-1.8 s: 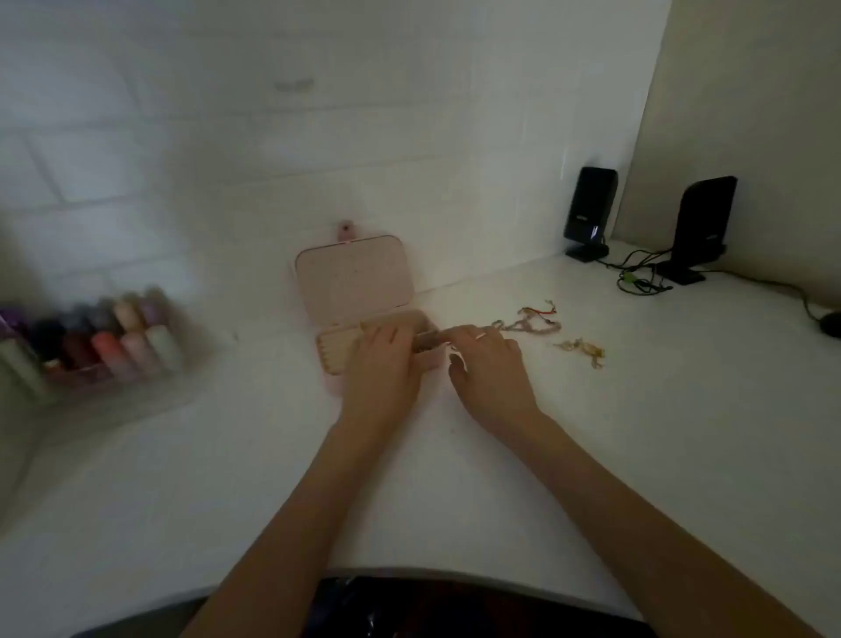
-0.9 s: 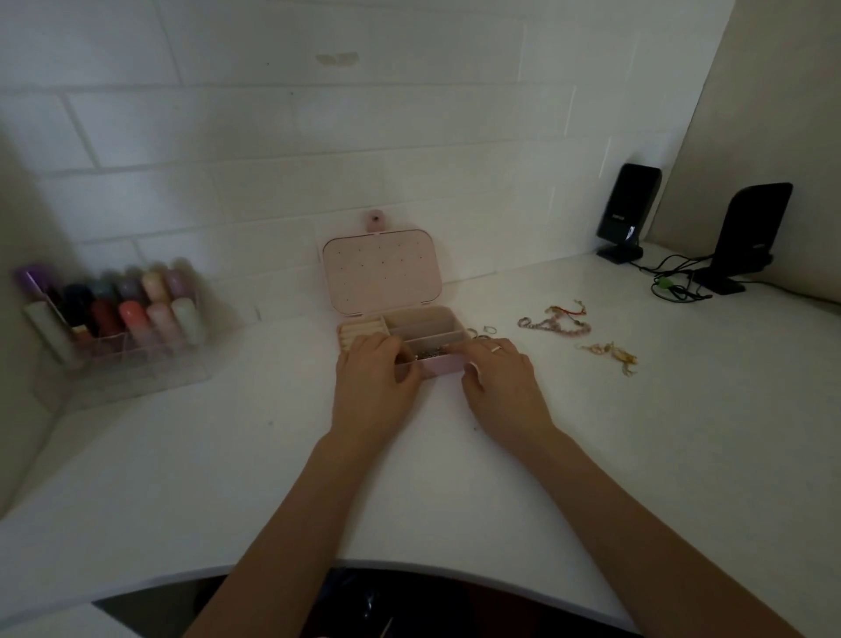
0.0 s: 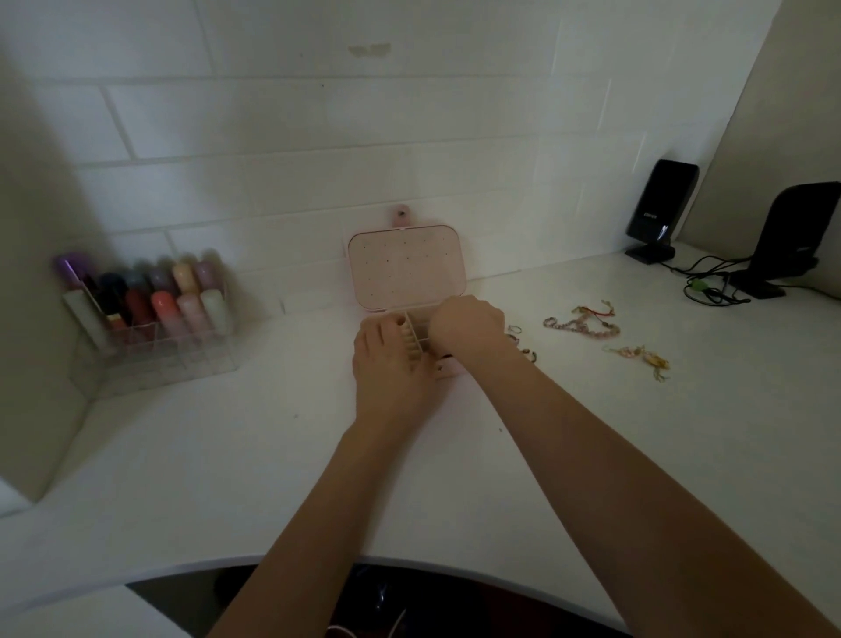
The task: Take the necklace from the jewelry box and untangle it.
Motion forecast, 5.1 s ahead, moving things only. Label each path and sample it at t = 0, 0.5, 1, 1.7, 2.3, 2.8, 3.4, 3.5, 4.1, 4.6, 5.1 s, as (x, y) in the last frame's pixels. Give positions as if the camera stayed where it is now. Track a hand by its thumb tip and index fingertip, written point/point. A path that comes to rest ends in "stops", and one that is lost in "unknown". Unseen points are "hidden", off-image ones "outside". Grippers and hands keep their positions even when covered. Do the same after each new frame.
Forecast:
pink jewelry box: (411, 305) (416, 307) (418, 320) (432, 340) stops
tangled bunch of necklaces: (452, 344) (450, 340) (478, 330) (544, 414) (571, 412) (570, 410) (571, 423) (572, 422) (566, 422) (536, 428) (552, 423)
left hand: (435, 343)/(403, 324) (413, 353)/(400, 326) (466, 342)/(456, 307) (505, 387)/(505, 370) (548, 386)/(553, 381) (557, 392)/(561, 390) (561, 401)/(567, 397) (553, 394)/(565, 397) (512, 359)/(520, 359) (520, 368)/(531, 360) (513, 386)/(532, 369)
right hand: (449, 330)/(448, 332) (427, 324)/(459, 329) (480, 316)/(485, 325) (545, 400)/(560, 409) (581, 387)/(572, 393) (578, 370)/(569, 377) (587, 351)/(564, 369) (591, 352)/(568, 368) (625, 353)/(615, 369) (558, 424)/(559, 413) (580, 391)/(581, 383)

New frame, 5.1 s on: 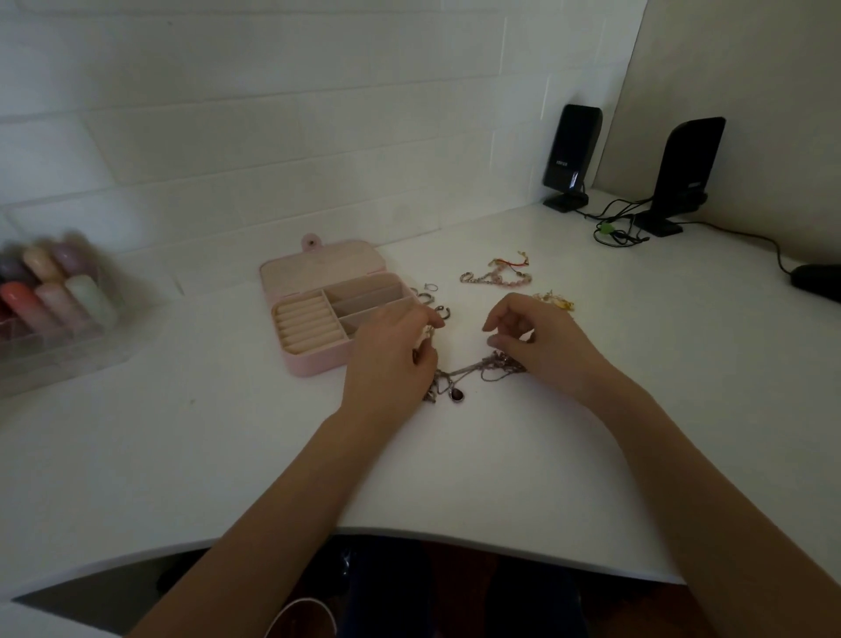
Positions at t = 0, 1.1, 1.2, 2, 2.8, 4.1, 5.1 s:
pink jewelry box: (335, 306) (335, 306) (335, 306) (335, 306) (335, 306) (318, 265) (322, 271)
tangled bunch of necklaces: (463, 375) (473, 368) (475, 368) (450, 374) (443, 376) stops
left hand: (420, 343)/(437, 324) (423, 362)/(429, 347) (418, 361)/(421, 345) (433, 310)/(416, 311) (403, 322)/(405, 321) (270, 260)/(257, 249) (445, 345)/(453, 335)
right hand: (488, 340)/(486, 332) (504, 302)/(505, 306) (506, 302)/(505, 307) (498, 328)/(502, 329) (491, 338)/(482, 338) (353, 263)/(368, 242) (539, 361)/(536, 341)

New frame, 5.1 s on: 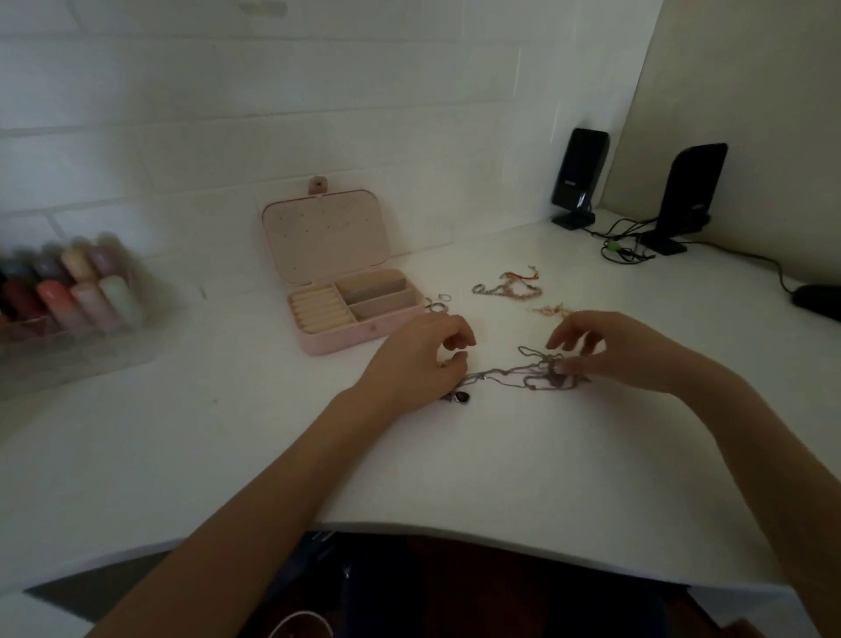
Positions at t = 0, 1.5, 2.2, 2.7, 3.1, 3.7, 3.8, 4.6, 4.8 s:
tangled bunch of necklaces: (480, 380) (485, 377) (486, 375) (457, 386) stops
thin silver pendant necklace: hidden (557, 325) (552, 315) (552, 307) (553, 303) (544, 316) stops
left hand: (460, 352)/(468, 342) (547, 318)/(535, 330) (507, 315)/(501, 317) (507, 294)/(488, 303) (513, 293)/(511, 315) (508, 287)/(542, 324) (506, 284)/(525, 324) (511, 283)/(538, 314) (508, 283)/(535, 312)
right hand: (551, 370)/(548, 350) (580, 307)/(587, 307) (605, 303)/(608, 284) (632, 300)/(641, 288) (637, 299)/(637, 278) (597, 308)/(589, 298) (585, 310)/(570, 307) (558, 347)/(536, 309) (561, 344)/(539, 303)

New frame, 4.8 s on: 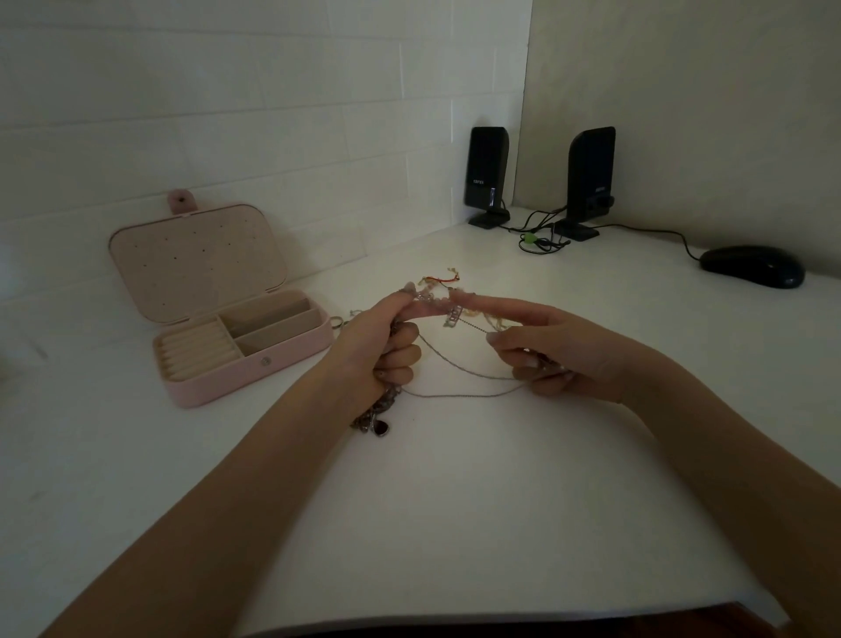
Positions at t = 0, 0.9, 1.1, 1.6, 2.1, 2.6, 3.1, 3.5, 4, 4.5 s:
thin silver pendant necklace: (456, 317) (465, 323) (468, 319) (452, 346) (455, 331) (449, 324) (458, 325) (469, 326) (467, 304) (457, 354)
left hand: (417, 283)/(451, 311) (438, 318)/(459, 331) (453, 306)/(463, 329) (406, 280)/(421, 305) (432, 302)/(451, 286) (443, 326)/(421, 260) (440, 323)/(416, 259) (452, 360)/(458, 273) (433, 332)/(433, 254) (450, 339)/(460, 258)
right hand: (484, 342)/(451, 299) (491, 326)/(454, 295) (490, 333)/(455, 301) (492, 335)/(458, 326) (483, 326)/(455, 313) (482, 326)/(453, 312) (496, 312)/(475, 320) (519, 295)/(501, 307) (518, 295)/(501, 306) (478, 348)/(458, 328)

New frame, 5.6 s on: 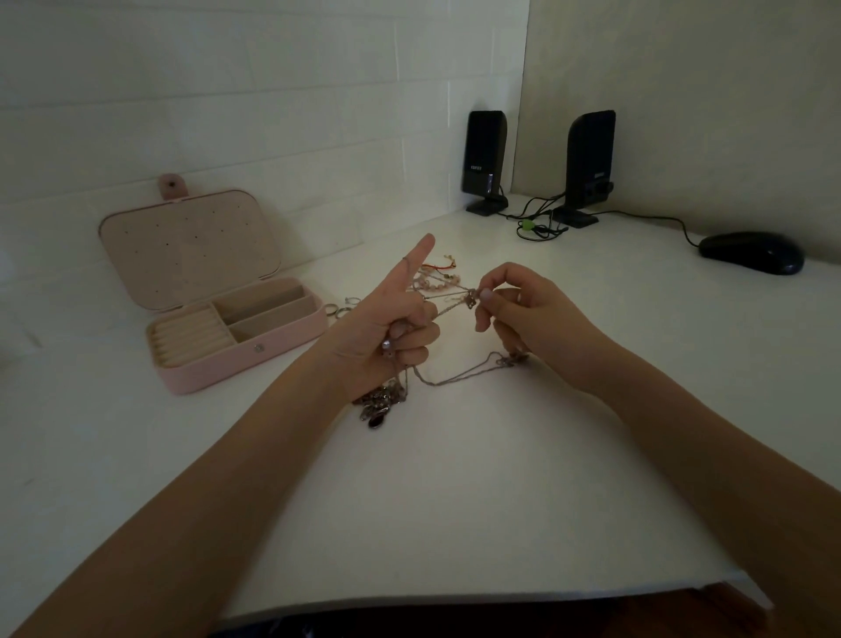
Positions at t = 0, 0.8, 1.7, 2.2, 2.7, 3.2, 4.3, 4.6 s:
tangled bunch of necklaces: (381, 399) (382, 400) (382, 400) (382, 400) (382, 400) (382, 400) (381, 361) (398, 376)
thin silver pendant necklace: (467, 300) (469, 300) (464, 311) (470, 339) (436, 358) (459, 352) (489, 320) (479, 290)
left hand: (436, 326)/(451, 243) (433, 292)/(437, 245) (462, 298)/(444, 259) (486, 320)/(474, 296) (390, 248)/(391, 252) (461, 295)/(444, 295) (403, 296)/(392, 321) (366, 246)/(365, 273)
right hand: (482, 292)/(479, 299) (479, 299)/(474, 291) (462, 306)/(466, 313) (469, 298)/(478, 305) (464, 311)/(471, 319) (463, 315)/(458, 312) (596, 253)/(594, 256) (570, 274)/(570, 276)

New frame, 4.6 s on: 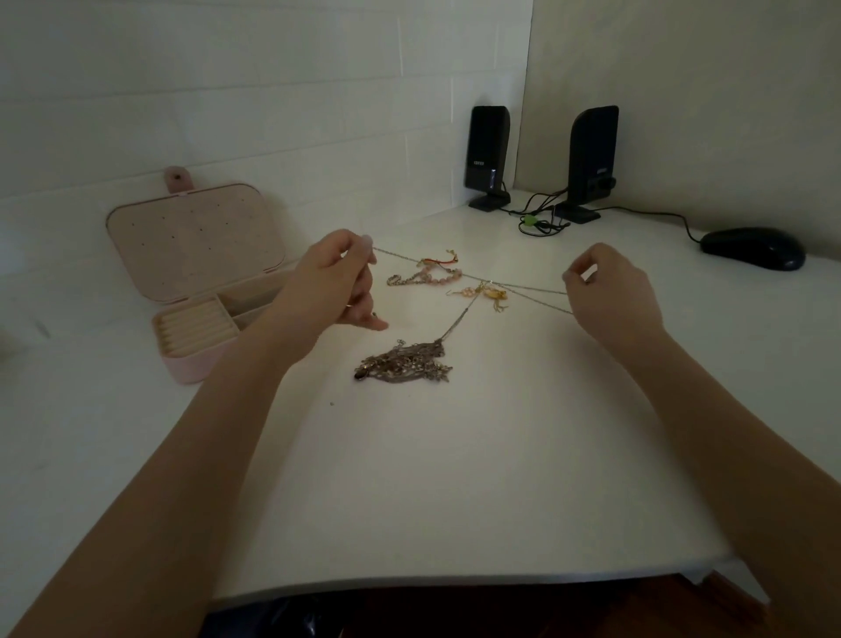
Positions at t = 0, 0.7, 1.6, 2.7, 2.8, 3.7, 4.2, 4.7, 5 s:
thin silver pendant necklace: (481, 283) (471, 336) (511, 260) (515, 319) (516, 313) (485, 250) (504, 326) (494, 330) (486, 336)
left hand: (370, 239)/(368, 265) (467, 293)/(477, 308) (376, 320)/(404, 331) (470, 325)/(468, 321) (483, 357)/(487, 337) (389, 256)/(384, 264) (374, 264)/(386, 257) (368, 239)/(385, 257) (448, 296)/(421, 313)
right hand: (571, 268)/(571, 270) (449, 348)/(457, 339) (576, 222)/(564, 245) (568, 207)/(561, 230) (565, 209)/(557, 230) (580, 234)/(585, 259) (595, 250)/(607, 260) (617, 222)/(585, 245) (649, 214)/(574, 237)

